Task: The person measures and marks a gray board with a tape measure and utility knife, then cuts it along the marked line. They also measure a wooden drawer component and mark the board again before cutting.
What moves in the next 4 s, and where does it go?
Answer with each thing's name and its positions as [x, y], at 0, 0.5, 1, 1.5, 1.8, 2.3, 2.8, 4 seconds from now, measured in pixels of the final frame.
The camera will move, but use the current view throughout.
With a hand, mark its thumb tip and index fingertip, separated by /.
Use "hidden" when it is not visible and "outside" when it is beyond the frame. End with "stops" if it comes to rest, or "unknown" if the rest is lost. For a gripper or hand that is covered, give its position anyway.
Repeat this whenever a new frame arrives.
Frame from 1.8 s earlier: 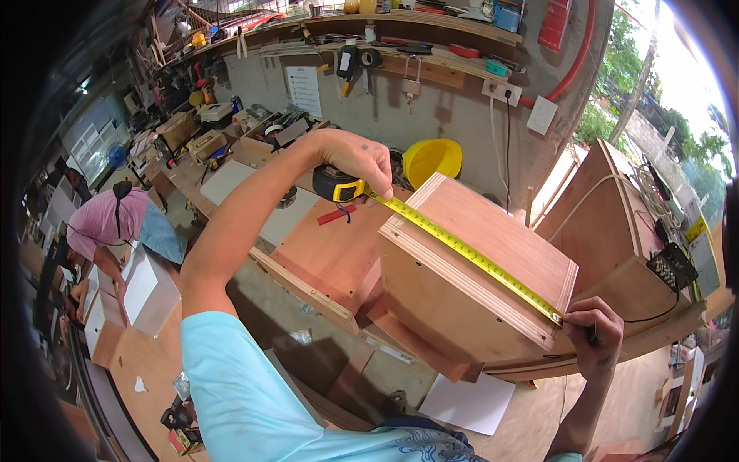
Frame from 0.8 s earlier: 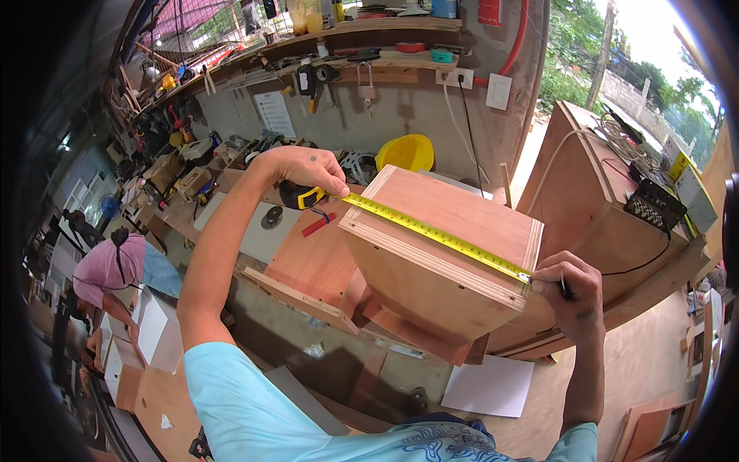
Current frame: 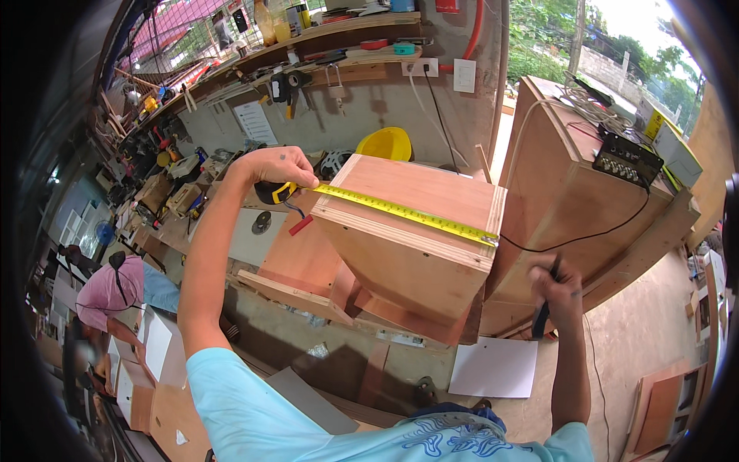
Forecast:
yellow and black tape measure: [275, 192] [269, 189] [242, 242] [249, 371] [290, 407] [370, 461] [387, 434] [382, 415]
left hand: [311, 186]/[301, 194] [305, 182]/[292, 190] [282, 209]/[274, 227] [272, 320]/[270, 340] [310, 356]/[307, 375] [384, 403]/[384, 420] [394, 385]/[394, 400] [380, 373]/[369, 383]
right hand: [530, 277]/[529, 273] [513, 429]/[516, 432] [517, 411]/[518, 414] [540, 399]/[542, 403] [550, 404]/[556, 403] [539, 390]/[541, 393] [542, 386]/[543, 388] [548, 396]/[549, 398]

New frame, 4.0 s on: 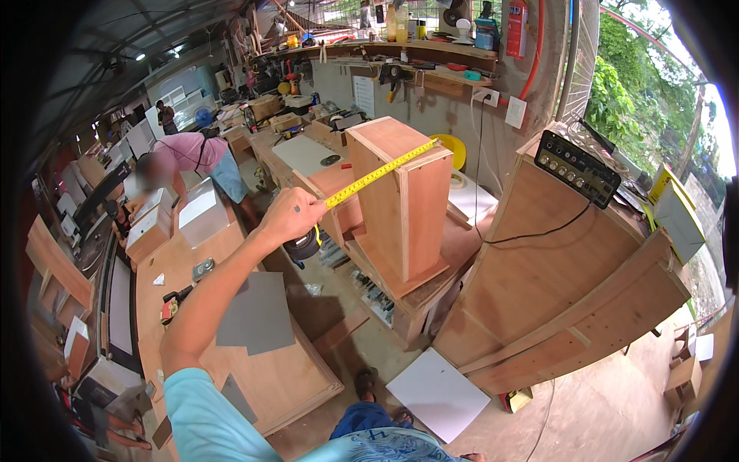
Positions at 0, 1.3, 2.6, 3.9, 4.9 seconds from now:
yellow and black tape measure: [303, 244] outside [237, 443] [271, 423] [277, 417]
black utility knife: hidden [431, 450] [311, 422] [336, 409] [348, 397]
gray board with jagged edge: [238, 400] [238, 400] [238, 400] [298, 386] [301, 383]
left hand: [320, 206]/[312, 219] outside [237, 439]/[240, 442] [274, 416]/[273, 421] [281, 410]/[282, 413]
right hand: [461, 444]/[461, 447] [417, 443]/[421, 448] [297, 425]/[285, 413] [340, 392]/[343, 395] [341, 382]/[346, 382]

